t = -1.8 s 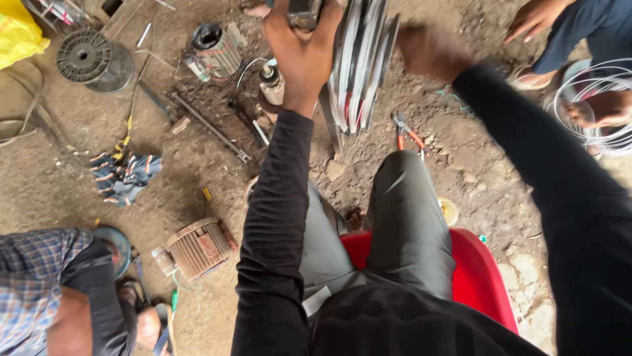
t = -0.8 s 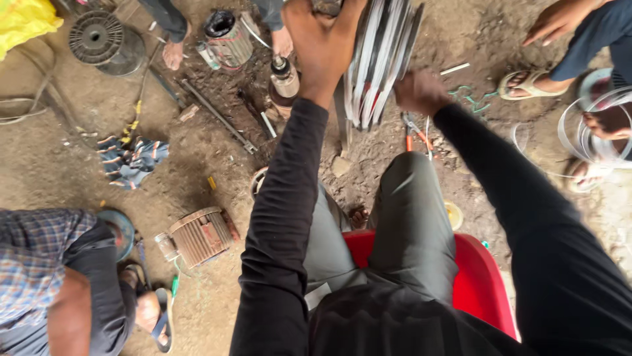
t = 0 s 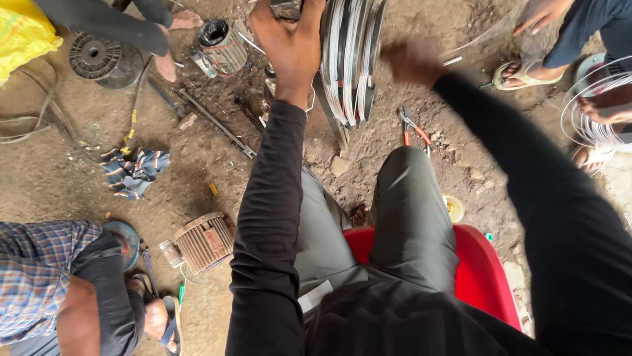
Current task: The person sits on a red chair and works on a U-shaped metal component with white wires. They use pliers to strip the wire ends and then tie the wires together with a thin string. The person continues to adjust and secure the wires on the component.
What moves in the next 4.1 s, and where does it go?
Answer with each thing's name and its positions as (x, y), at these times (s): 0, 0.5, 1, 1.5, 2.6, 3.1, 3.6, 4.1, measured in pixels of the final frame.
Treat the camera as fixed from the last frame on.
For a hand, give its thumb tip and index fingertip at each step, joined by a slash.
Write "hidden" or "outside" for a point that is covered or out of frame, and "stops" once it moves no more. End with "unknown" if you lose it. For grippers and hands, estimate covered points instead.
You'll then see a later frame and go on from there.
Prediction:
long loose white wire: (578, 104) (480, 153) (533, 144) (498, 127) (566, 119) (490, 143) (561, 144) hidden
right hand: (400, 62)/(381, 55) (400, 99)/(397, 102) (370, 135)/(368, 128) (390, 16)/(389, 19) (385, 104)/(371, 99) (398, 55)/(405, 64) (377, 130)/(366, 125) outside

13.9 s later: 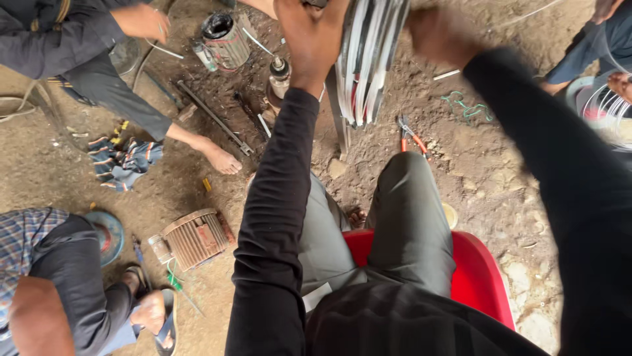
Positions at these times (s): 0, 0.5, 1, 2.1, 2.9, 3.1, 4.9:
metal coil winding frame with white wire coils: (365, 55) (362, 50) (366, 48) hidden (356, 54) (355, 70) (328, 100)
long loose white wire: (597, 104) (574, 131) (580, 122) (567, 118) (619, 68) (574, 112) (493, 148)
right hand: (418, 37)/(417, 38) (373, 162)/(370, 155) (407, 64)/(401, 63) (404, 87)/(393, 81) (396, 14)/(398, 14) (398, 41)/(397, 40) (348, 126)/(341, 123)

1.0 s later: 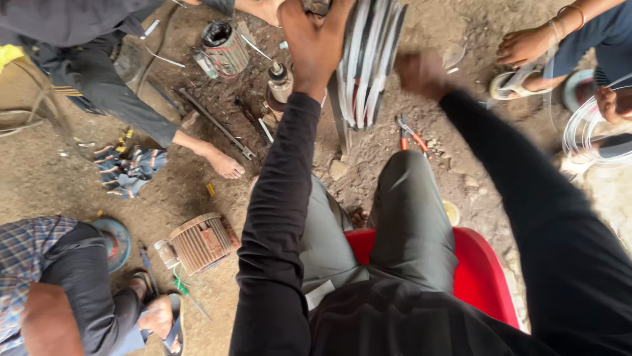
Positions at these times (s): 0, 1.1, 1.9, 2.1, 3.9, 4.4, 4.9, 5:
metal coil winding frame with white wire coils: (365, 59) hidden (356, 65) (354, 80) (329, 107) (288, 223) (282, 228) (287, 224)
long loose white wire: (583, 129) (570, 124) (619, 81) (575, 123) (494, 159) stops
right hand: (407, 70)/(401, 69) (405, 93)/(394, 87) (395, 25)/(397, 25) (397, 51)/(397, 50) (350, 132)/(343, 129) (317, 166)/(298, 169) (346, 148)/(330, 153) (363, 148)/(347, 151)

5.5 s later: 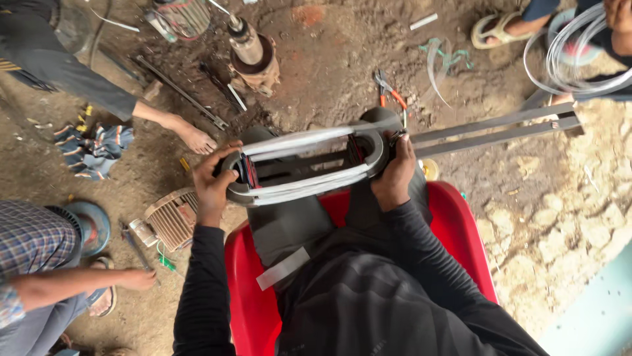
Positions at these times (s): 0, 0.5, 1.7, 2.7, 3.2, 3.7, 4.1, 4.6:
metal coil winding frame with white wire coils: (308, 165) (305, 160) (315, 151) (312, 145) (313, 156) (298, 162) (297, 162) (314, 159)
long loose white wire: (548, 64) (548, 64) (517, 121) (435, 97) (409, 117) stops
left hand: (231, 175)/(237, 150) (233, 174)/(238, 148) (289, 141)/(285, 125) (294, 128)/(291, 130) (290, 140)/(297, 130) (270, 145)/(280, 138) (274, 145)/(281, 136) (287, 147)/(295, 136)
right hand: (411, 134)/(396, 133) (389, 101)/(381, 100) (418, 94)/(420, 97) (428, 111)/(429, 110) (479, 198)/(481, 191) (417, 187)/(418, 175) (385, 163)/(383, 150) (403, 161)/(400, 140)

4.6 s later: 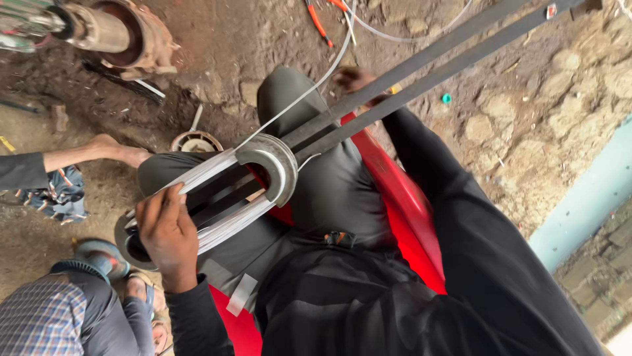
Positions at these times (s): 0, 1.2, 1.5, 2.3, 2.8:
metal coil winding frame with white wire coils: (217, 196) (221, 190) (220, 182) (204, 248) (211, 243)
thin tying string: hidden (294, 246) (322, 216) (215, 234) (211, 220)
left hand: (177, 200)/(177, 185) (180, 192)/(177, 176) (186, 176)/(184, 163) (217, 247)/(204, 226) (213, 239)/(192, 229)
right hand: (343, 111)/(331, 84) (355, 283)/(340, 261) (270, 251)/(254, 225) (221, 247)/(208, 244) (227, 210)/(220, 205)

